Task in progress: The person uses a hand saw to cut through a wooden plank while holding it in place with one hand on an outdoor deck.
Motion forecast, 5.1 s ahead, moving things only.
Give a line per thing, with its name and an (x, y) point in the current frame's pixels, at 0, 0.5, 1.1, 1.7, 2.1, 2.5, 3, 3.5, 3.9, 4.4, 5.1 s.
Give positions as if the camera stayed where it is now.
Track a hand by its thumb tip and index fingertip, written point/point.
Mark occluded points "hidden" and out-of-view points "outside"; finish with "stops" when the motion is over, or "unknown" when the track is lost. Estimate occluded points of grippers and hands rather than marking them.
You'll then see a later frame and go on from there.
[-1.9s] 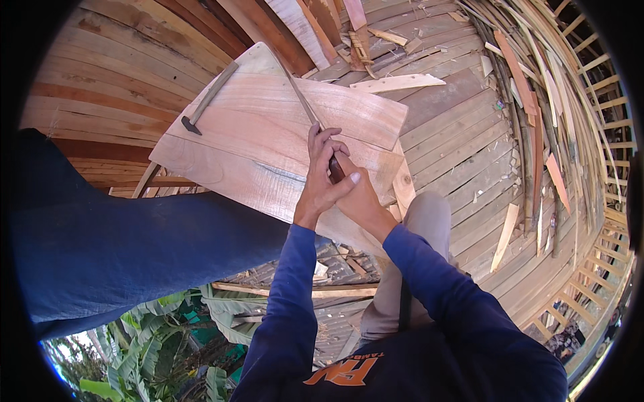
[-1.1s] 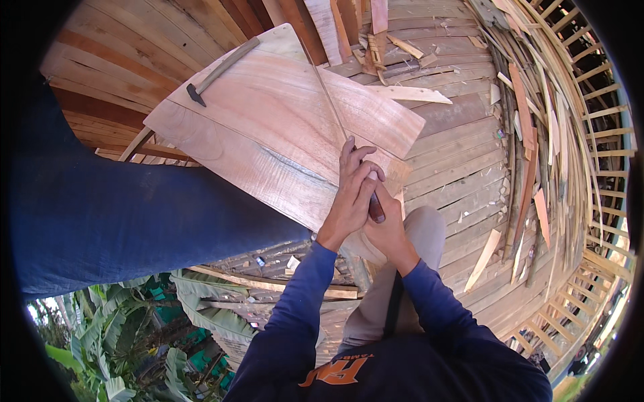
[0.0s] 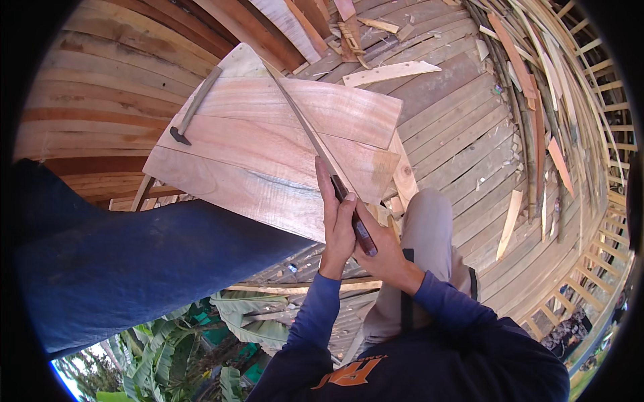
hand saw with dark red-brown handle: (317, 147) (314, 145) (306, 130) (328, 149) (333, 149) (330, 146) (334, 153) (336, 155) (338, 153) (289, 90) (332, 148)
left hand: (351, 195)/(321, 158) (258, 148)/(237, 140) (262, 145)/(240, 140) stops
right hand: (353, 240)/(356, 194) (357, 232)/(352, 187) (358, 195)/(348, 157) (382, 213)/(376, 174) (380, 213)/(377, 174) (375, 209)/(372, 174) (373, 216)/(376, 189) (375, 217)/(378, 191) (376, 217)/(381, 191) (317, 104)/(316, 96) (372, 207)/(375, 182)

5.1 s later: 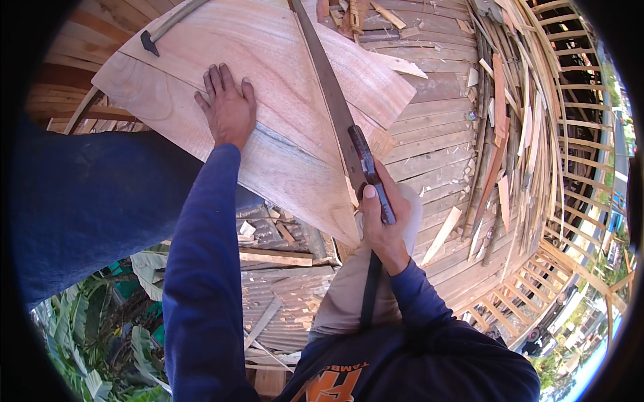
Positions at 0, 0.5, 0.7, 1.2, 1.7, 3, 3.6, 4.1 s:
hand saw with dark red-brown handle: (339, 109) (335, 108) (336, 108) (335, 111) (334, 105) (334, 97) (334, 99) (330, 55)
right hand: (365, 187)/(373, 161) (362, 186)/(371, 160) (362, 187)/(373, 161) (360, 191)/(371, 165) (360, 183)/(371, 158) (343, 189)/(361, 157) (346, 194)/(361, 161) (340, 120)/(350, 94)

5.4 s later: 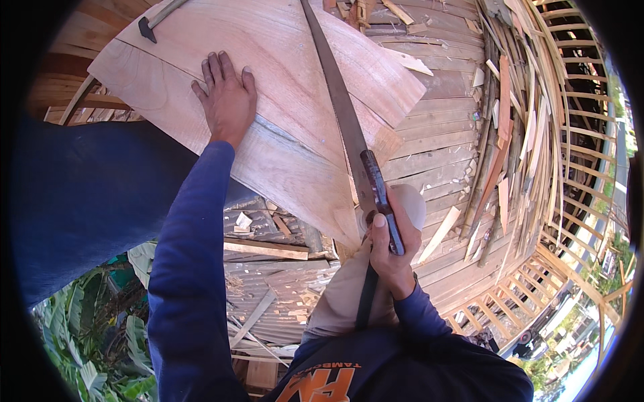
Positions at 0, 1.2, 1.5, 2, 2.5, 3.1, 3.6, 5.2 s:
hand saw with dark red-brown handle: (350, 129) (331, 56) (343, 109) (328, 76) (320, 37) (345, 129) (331, 87) (327, 32)
right hand: (374, 207)/(384, 179) (360, 106)/(363, 90) (375, 188)/(380, 162) (358, 141)/(363, 120) (350, 89)/(352, 73) (372, 213)/(380, 185) (356, 163)/(362, 135) (348, 93)/(347, 74)

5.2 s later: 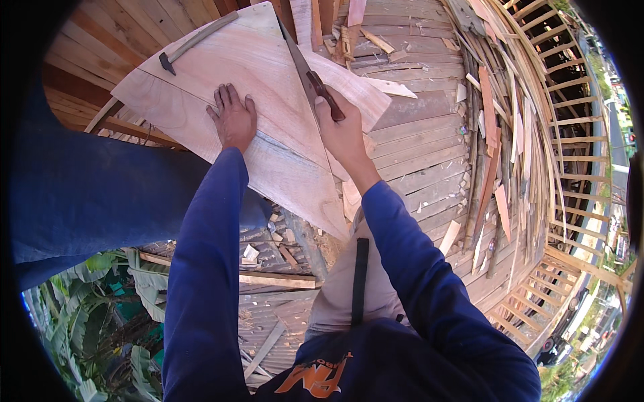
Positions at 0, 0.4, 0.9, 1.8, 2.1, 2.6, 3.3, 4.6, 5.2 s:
hand saw with dark red-brown handle: (302, 65) (306, 64) (302, 41) (321, 131) (291, 45) (294, 41) (304, 91) (318, 117) (306, 85)
right hand: (320, 108)/(320, 95) (322, 100)/(320, 93) (314, 75)/(314, 71) (342, 175)/(343, 155) (305, 70)/(306, 72) (306, 57)/(307, 64) (328, 145)/(329, 127) (338, 157)/(339, 140) (329, 127)/(328, 116)

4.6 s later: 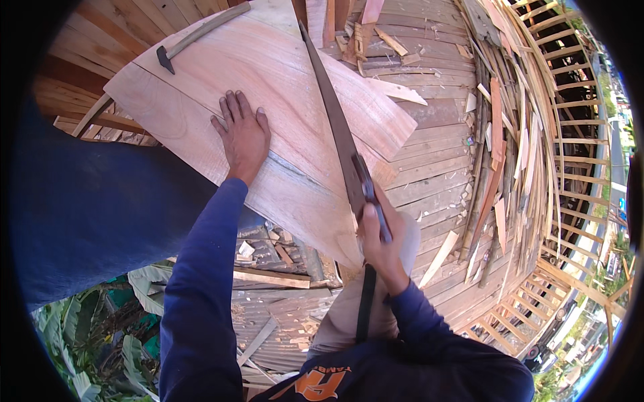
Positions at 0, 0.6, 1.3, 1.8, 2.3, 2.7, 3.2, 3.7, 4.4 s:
hand saw with dark red-brown handle: (344, 138) (335, 98) (327, 43) (333, 43) (338, 64) (356, 194) (353, 187) (339, 122) (353, 110)
right hand: (365, 188)/(365, 166) (358, 152)/(356, 136) (338, 68)/(335, 73) (342, 80)/(340, 76) (346, 111)/(347, 100) (371, 253)/(377, 224) (370, 236)/(371, 208) (356, 186)/(358, 164) (355, 179)/(374, 130)

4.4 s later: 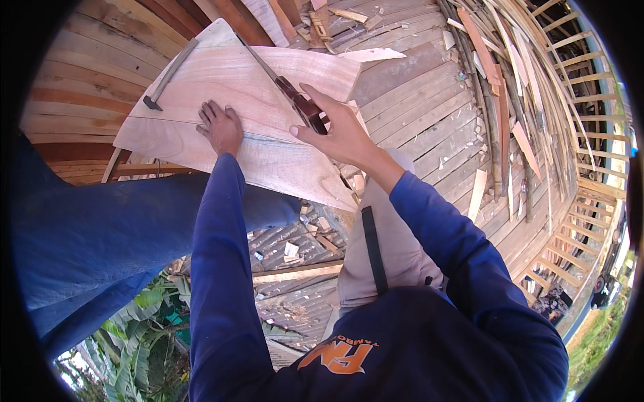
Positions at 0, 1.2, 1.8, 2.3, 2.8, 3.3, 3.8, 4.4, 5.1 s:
hand saw with dark red-brown handle: (274, 76) (273, 75) (281, 90) (255, 52) (275, 78) (299, 116) (311, 130) (304, 119) (277, 82)
right hand: (298, 124)/(303, 84) (298, 115)/(298, 95) (312, 148)/(313, 118) (272, 67)/(274, 57) (305, 103)/(303, 88) (332, 151)/(329, 127) (345, 181)/(342, 152) (331, 180)/(330, 148) (302, 116)/(299, 100)

